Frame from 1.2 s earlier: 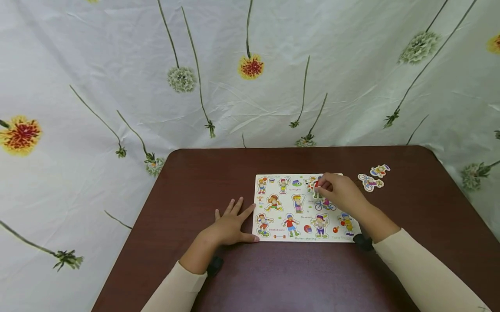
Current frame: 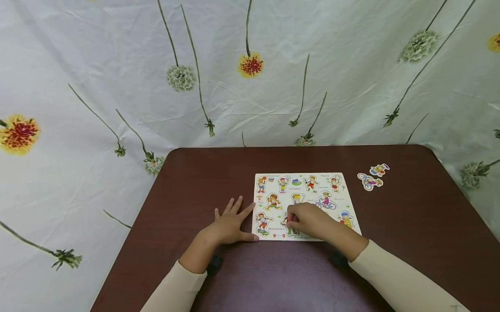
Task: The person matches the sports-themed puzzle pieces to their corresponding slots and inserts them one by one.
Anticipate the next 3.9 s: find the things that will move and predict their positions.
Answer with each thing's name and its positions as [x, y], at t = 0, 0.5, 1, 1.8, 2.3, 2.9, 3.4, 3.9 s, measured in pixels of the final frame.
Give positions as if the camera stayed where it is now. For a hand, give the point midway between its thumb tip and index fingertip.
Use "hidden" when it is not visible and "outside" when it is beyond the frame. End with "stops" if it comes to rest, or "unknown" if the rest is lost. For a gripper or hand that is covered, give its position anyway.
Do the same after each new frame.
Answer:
right hand: [279, 225] [280, 225] [279, 225] [290, 199] [317, 179] [347, 168] [357, 170] [358, 178]

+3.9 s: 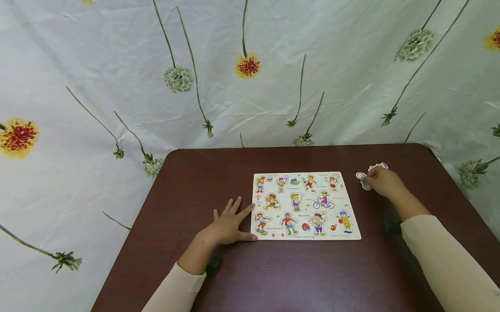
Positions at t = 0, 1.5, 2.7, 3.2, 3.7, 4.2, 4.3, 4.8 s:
cyclist puzzle piece: [367, 180] [354, 183] [324, 200] stops
right hand: [356, 177] [344, 181] [314, 198] [312, 200] [312, 200] [314, 196] [316, 194] [332, 177]

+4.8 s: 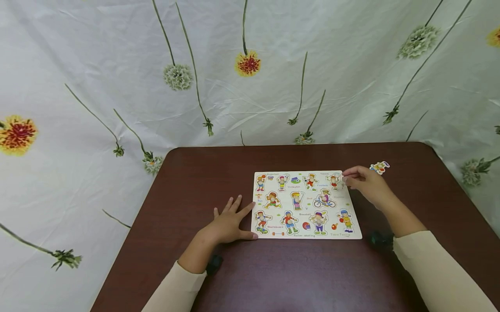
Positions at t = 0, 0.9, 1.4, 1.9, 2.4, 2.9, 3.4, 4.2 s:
yellow-shirted table tennis player puzzle piece: [380, 167] [380, 167] [379, 169] [377, 173] [373, 177] [366, 186] [355, 201] hidden
right hand: [333, 176] [365, 166] [369, 168] [368, 171] [364, 176] [356, 186] [346, 201] unknown

